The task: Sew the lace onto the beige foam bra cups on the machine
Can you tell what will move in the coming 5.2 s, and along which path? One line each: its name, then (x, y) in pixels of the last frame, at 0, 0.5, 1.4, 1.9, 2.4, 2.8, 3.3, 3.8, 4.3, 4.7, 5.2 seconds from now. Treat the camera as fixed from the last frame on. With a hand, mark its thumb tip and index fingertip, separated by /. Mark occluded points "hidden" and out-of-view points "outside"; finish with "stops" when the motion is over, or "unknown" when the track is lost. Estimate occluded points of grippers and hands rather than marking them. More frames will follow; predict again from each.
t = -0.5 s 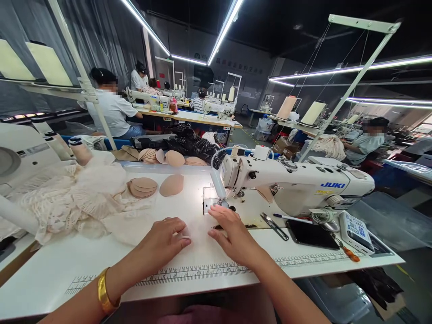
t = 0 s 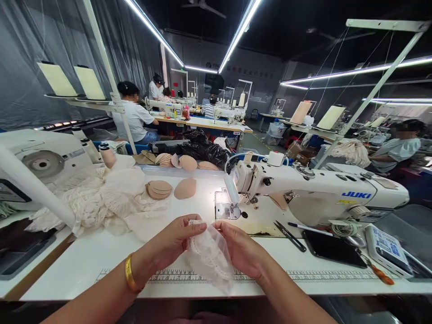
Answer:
sheer white lace piece: (210, 255) (206, 267) (200, 252) (207, 249) (204, 258) (201, 206) (221, 214) (224, 216) (226, 215) (226, 216) (224, 212)
beige foam bra cup: (159, 187) (159, 187) (183, 204) (201, 216) (198, 255) (202, 203) (225, 219) (228, 220) (229, 218) hidden hidden
left hand: (211, 225)/(202, 233) (215, 241)/(207, 241) (168, 185)/(166, 186) (191, 210)/(186, 210) (216, 246)/(216, 229) (193, 206)/(190, 213) (214, 218)/(218, 226) (219, 217)/(221, 227) (226, 217)/(227, 224) (229, 212)/(227, 218) (228, 210)/(227, 215)
right hand: (221, 228)/(213, 231) (218, 249)/(210, 247) (219, 225)/(222, 232) (233, 212)/(226, 223) (218, 234)/(220, 237) (225, 214)/(215, 215) (237, 220)/(226, 221) (240, 223)/(230, 226) (239, 222)/(230, 220) (241, 219)/(232, 216) (241, 219)/(233, 215)

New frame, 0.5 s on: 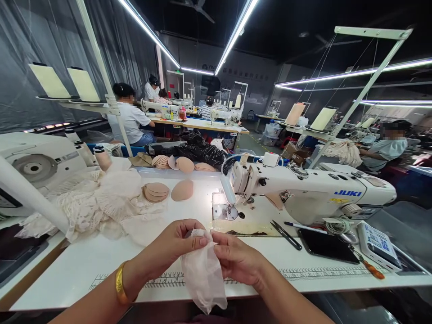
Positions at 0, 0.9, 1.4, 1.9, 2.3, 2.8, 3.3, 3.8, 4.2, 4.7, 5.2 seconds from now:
sheer white lace piece: (203, 268) (198, 254) (204, 251) (202, 260) (198, 208) (219, 215) (222, 217) (224, 216) (223, 217) (222, 213) (219, 213)
beige foam bra cup: (157, 190) (180, 206) (199, 218) (196, 257) (199, 204) (223, 220) (225, 221) (226, 219) hidden hidden hidden
left hand: (212, 242)/(205, 243) (165, 187)/(163, 188) (188, 212)/(184, 212) (213, 247)/(214, 230) (190, 208)/(187, 215) (212, 220)/(215, 227) (217, 218)/(218, 228) (224, 218)/(224, 225) (226, 213)/(224, 219) (226, 211)/(224, 216) (216, 207)/(219, 211)
right hand: (215, 250)/(208, 249) (216, 227)/(219, 234) (231, 213)/(223, 224) (215, 235)/(217, 238) (222, 215)/(213, 216) (234, 221)/(223, 222) (237, 224)/(228, 227) (236, 223)/(228, 221) (238, 220)/(230, 217) (238, 219)/(230, 216) (231, 221)/(229, 226)

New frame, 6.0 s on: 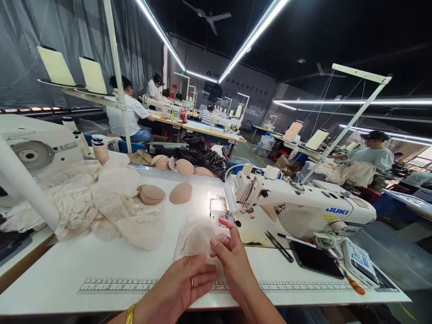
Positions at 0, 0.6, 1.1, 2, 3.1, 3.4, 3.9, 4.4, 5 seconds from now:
sheer white lace piece: (197, 241) (201, 243) (206, 240) (215, 228) (226, 257) (226, 257) (226, 244) (225, 234) (232, 231)
beige foam bra cup: (200, 241) (214, 250) (220, 246) (226, 241) (227, 233) (226, 233) (226, 227) (223, 214) (222, 209)
left hand: (209, 256)/(211, 256) (211, 227)/(212, 229) (214, 226)/(215, 226) (231, 227)/(235, 230) (219, 241)/(221, 248) (220, 240)/(221, 248) (214, 226)/(218, 235) (209, 222)/(215, 229) (222, 220)/(221, 229)
right hand: (212, 240)/(218, 223) (225, 254)/(230, 231) (229, 250)/(233, 229) (229, 258)/(237, 227) (238, 228)/(229, 228) (239, 228)/(229, 227) (240, 229)/(231, 226) (236, 234)/(230, 239) (244, 224)/(237, 222)

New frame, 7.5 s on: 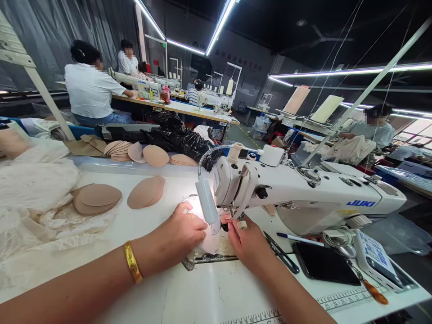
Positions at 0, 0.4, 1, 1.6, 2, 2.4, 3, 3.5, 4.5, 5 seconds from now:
sheer white lace piece: (211, 239) (210, 239) (195, 215) (195, 202) (197, 205) stops
beige foam bra cup: (209, 236) (209, 236) (197, 214) (195, 200) stops
sheer white lace piece: hidden hidden hidden hidden (67, 273) (96, 287) (159, 299) (158, 319) (167, 290) (163, 266)
beige foam bra cup: (99, 195) (99, 195) (99, 195) (99, 195) (99, 195) (99, 195) (99, 195) (99, 195) (99, 195) (132, 221)
left hand: (186, 236)/(192, 246) (188, 236)/(191, 246) (190, 250)/(195, 258) (197, 220)/(200, 230) (164, 314)/(173, 298) outside (142, 287)/(131, 282) (153, 276)/(172, 240) (147, 246)/(145, 255) unknown
right hand: (233, 225)/(223, 221) (232, 226)/(222, 223) (226, 243)/(215, 247) (225, 236)/(213, 232) (222, 239)/(211, 235) (200, 267)/(187, 270) (186, 270)/(186, 271) (185, 292)/(194, 287) (209, 262)/(205, 271) (192, 242)/(192, 249)

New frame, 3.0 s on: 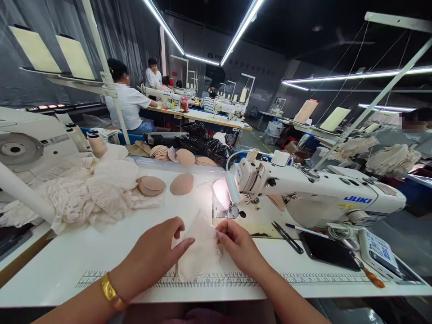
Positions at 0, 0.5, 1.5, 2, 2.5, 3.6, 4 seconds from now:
sheer white lace piece: (200, 249) (206, 251) (209, 239) (203, 228) (208, 237) (202, 208) (203, 203)
beige foam bra cup: (152, 184) (152, 184) (152, 184) (175, 203) (202, 224) (206, 224) (223, 223)
left hand: (192, 238)/(182, 236) (200, 229)/(208, 212) (198, 209)/(193, 218) unknown
right hand: (217, 233)/(217, 235) (223, 236)/(227, 238) (236, 222)/(231, 233) (224, 212)/(220, 221) (234, 211)/(223, 219) (225, 224)/(219, 232) (238, 220)/(228, 223)

